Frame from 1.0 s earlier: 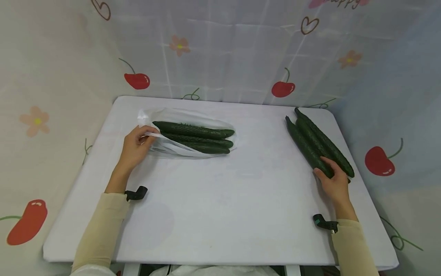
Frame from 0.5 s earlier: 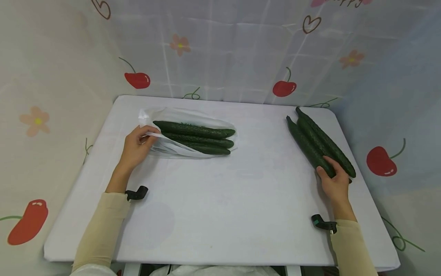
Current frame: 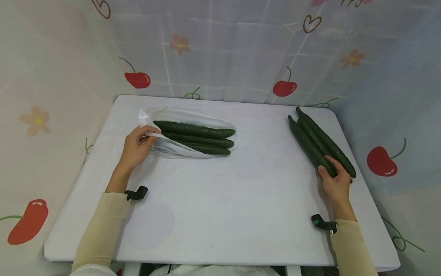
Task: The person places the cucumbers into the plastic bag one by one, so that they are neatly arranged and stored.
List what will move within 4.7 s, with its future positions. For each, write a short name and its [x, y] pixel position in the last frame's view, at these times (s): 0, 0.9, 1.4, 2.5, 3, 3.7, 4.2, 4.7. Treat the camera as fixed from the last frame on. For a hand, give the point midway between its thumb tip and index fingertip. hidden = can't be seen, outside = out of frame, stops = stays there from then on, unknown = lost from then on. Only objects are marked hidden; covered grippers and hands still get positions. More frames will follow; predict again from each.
green cucumber: [310, 148] [304, 142] [294, 140] [269, 138] [254, 139] [229, 144] [218, 144] [205, 141]
right hand: [326, 160] [321, 155] [311, 152] [290, 150] [277, 150] [254, 152] [243, 150] [230, 144]

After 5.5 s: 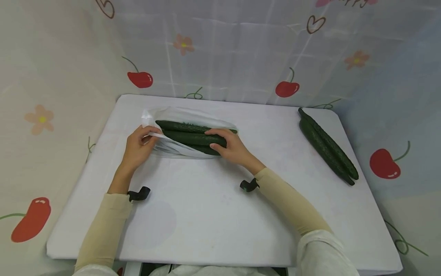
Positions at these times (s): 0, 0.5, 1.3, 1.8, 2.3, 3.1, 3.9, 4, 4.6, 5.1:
right hand: [210, 139] [209, 139] [259, 135] [323, 144] [350, 160] [343, 171] [343, 167] [343, 166] [345, 165] [343, 162]

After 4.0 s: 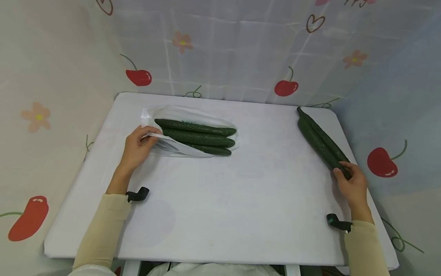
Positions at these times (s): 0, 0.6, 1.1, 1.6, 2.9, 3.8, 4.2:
green cucumber: [324, 150] [324, 148] [322, 146] [312, 142] [246, 127] [207, 118] [198, 117]
right hand: [342, 165] [344, 164] [341, 161] [331, 156] [270, 134] [230, 119] [221, 118]

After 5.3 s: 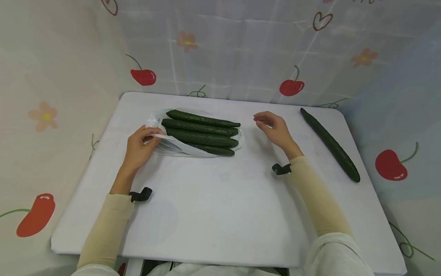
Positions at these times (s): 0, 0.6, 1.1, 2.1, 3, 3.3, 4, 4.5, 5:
green cucumber: [333, 145] [333, 145] [333, 145] [331, 141] [308, 129] [295, 127] [273, 127] [245, 129] [220, 123]
right hand: [257, 119] [333, 138] [347, 157] [347, 157] [327, 146] [316, 143] [295, 138] [270, 138] [246, 130]

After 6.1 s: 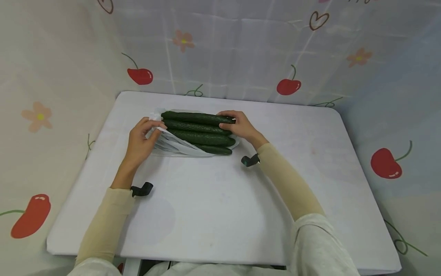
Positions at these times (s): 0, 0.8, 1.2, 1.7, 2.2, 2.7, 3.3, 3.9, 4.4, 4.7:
right hand: [220, 120] [227, 117] [242, 130] [236, 134] [239, 132] [243, 131] [246, 126] [237, 127] [240, 118] [239, 112]

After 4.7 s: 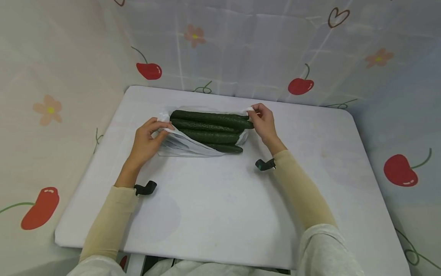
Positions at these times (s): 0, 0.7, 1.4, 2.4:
left hand: [173, 130] [167, 126] [165, 115] [174, 125]
right hand: [250, 111] [249, 118] [253, 142] [270, 132]

